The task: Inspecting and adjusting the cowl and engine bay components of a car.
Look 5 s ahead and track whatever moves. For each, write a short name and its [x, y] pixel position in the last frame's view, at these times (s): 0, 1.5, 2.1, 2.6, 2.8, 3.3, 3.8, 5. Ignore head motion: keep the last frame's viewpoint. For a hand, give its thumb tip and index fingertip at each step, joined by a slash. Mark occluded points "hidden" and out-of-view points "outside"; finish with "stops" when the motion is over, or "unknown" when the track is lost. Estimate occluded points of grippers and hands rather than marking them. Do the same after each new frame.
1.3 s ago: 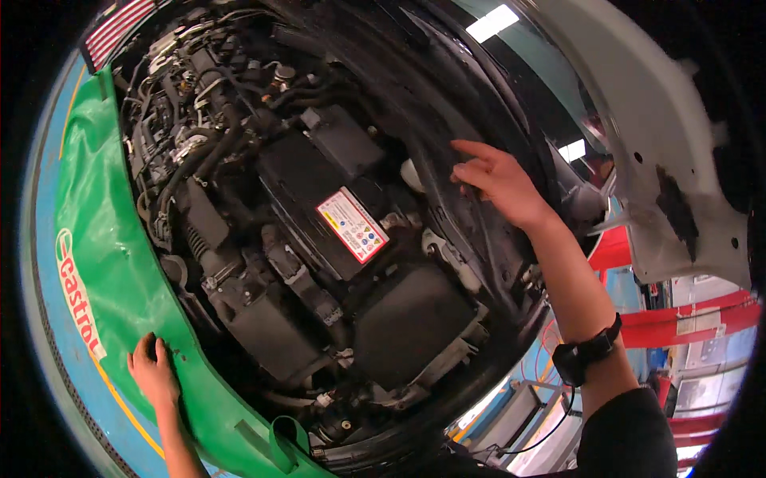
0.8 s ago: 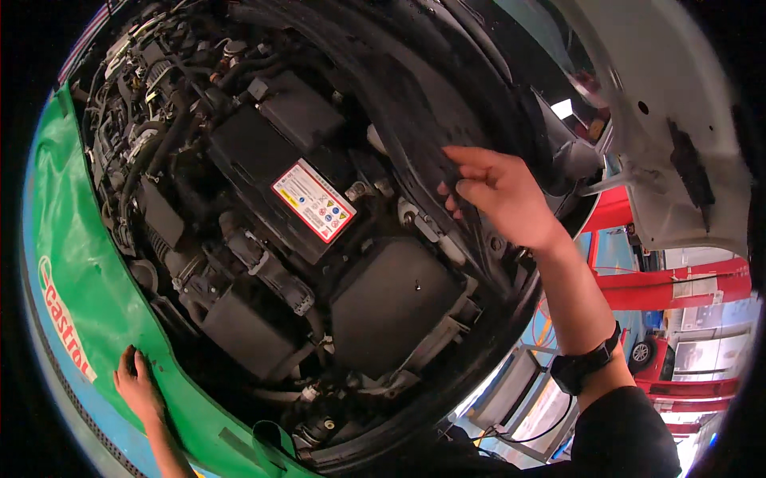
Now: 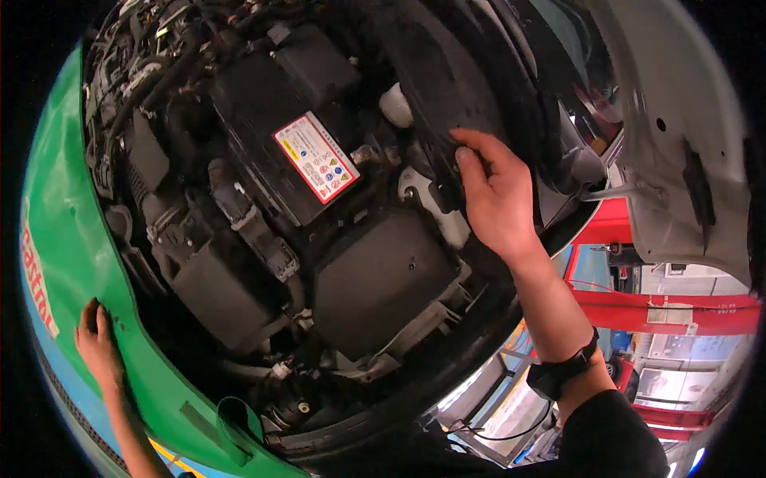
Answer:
black rubber cowl seal strip: [419, 108] [450, 133] [452, 144] [461, 153] [456, 143] [468, 129] [437, 146] [446, 145]
left hand: [97, 311]/[92, 302] [421, 116]/[423, 98] [407, 122]/[410, 114] [412, 127]/[416, 119] [407, 126]/[410, 123] [422, 113]/[427, 102] [411, 138]/[423, 119] [397, 133]/[407, 122]
right hand: [463, 154]/[455, 138] [459, 156]/[452, 133] [464, 161]/[454, 136] [472, 163]/[465, 146] [468, 159]/[461, 146] [483, 150]/[477, 139] [465, 159]/[456, 146] [449, 161]/[438, 134]

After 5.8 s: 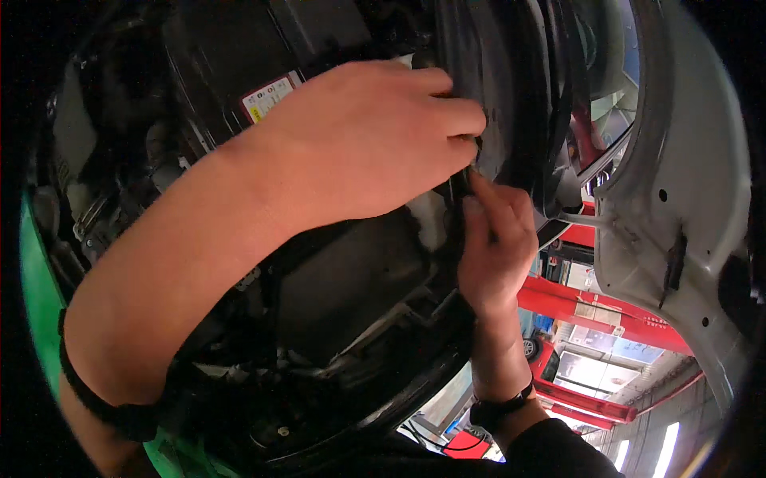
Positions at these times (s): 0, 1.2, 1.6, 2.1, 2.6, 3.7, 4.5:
black rubber cowl seal strip: [461, 179] [457, 146] [459, 149] [471, 120] [470, 119] [452, 105] [449, 124]
left hand: [416, 157]/[446, 142] [460, 137]/[454, 117] [454, 133]/[448, 103] [463, 135]/[449, 111] [467, 133]/[452, 112] [461, 132]/[424, 108] [450, 115]/[425, 112]
right hand: [471, 201]/[475, 172] [477, 169]/[478, 153] [477, 166]/[475, 153] [480, 170]/[478, 154] [486, 170]/[485, 153] [481, 164]/[471, 151] [471, 155]/[473, 138]

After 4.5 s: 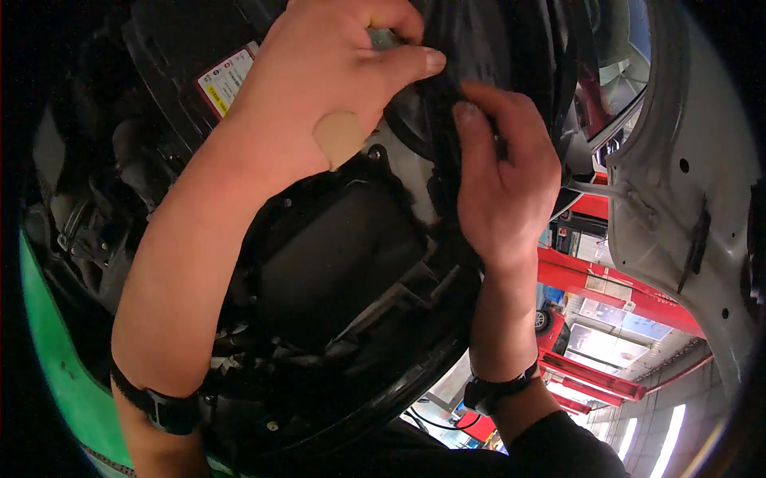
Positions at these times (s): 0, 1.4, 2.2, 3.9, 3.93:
black rubber cowl seal strip: [440, 84] [443, 117] [446, 79] outside outside
left hand: [431, 65]/[401, 64] [421, 93]/[400, 75] [457, 106]/[405, 85] unknown
right hand: [463, 112]/[464, 92] [452, 145]/[447, 113] [462, 163]/[454, 135] outside outside

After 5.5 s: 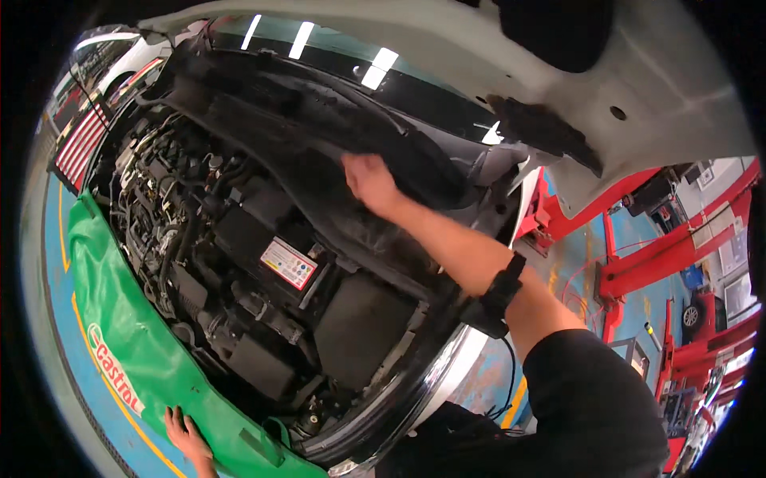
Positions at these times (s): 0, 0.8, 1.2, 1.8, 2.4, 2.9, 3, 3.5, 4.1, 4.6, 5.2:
right hand: [345, 156]/[350, 184] [329, 139]/[343, 166] [310, 171]/[315, 171] [316, 180]/[305, 159] [311, 175]/[301, 157] [349, 159]/[357, 150] [354, 157]/[360, 150] [303, 142]/[313, 142] [364, 179]/[376, 199] [285, 137]/[294, 155] [362, 169]/[367, 193]

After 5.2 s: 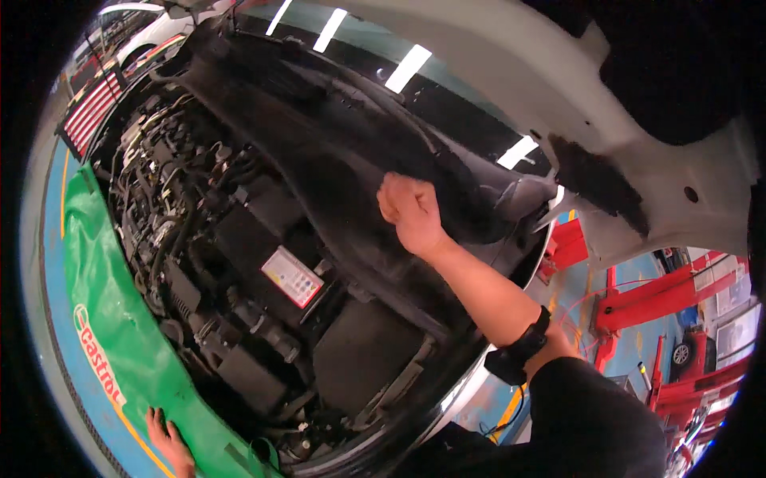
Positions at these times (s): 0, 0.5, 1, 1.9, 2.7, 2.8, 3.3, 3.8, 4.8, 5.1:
right hand: [387, 187]/[389, 214] [289, 80]/[276, 61] [321, 165]/[322, 176] [334, 139]/[337, 94] [302, 155]/[311, 160] [350, 158]/[355, 175] [359, 149]/[363, 107] [327, 232]/[340, 186] [343, 199]/[369, 192] [366, 188]/[389, 181]

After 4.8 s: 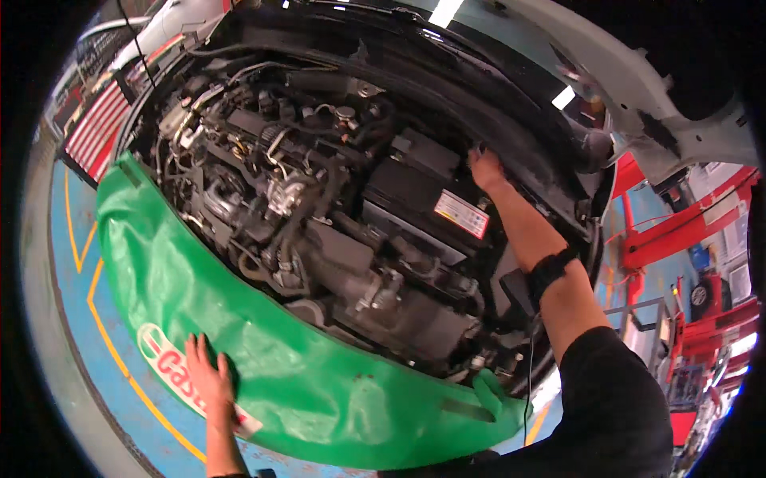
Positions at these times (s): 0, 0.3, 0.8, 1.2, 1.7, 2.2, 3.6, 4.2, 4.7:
right hand: [465, 151]/[480, 146] [472, 143]/[487, 137] [481, 141]/[490, 134] [480, 156]/[486, 154] [479, 151]/[488, 150] [474, 146]/[484, 143] stops

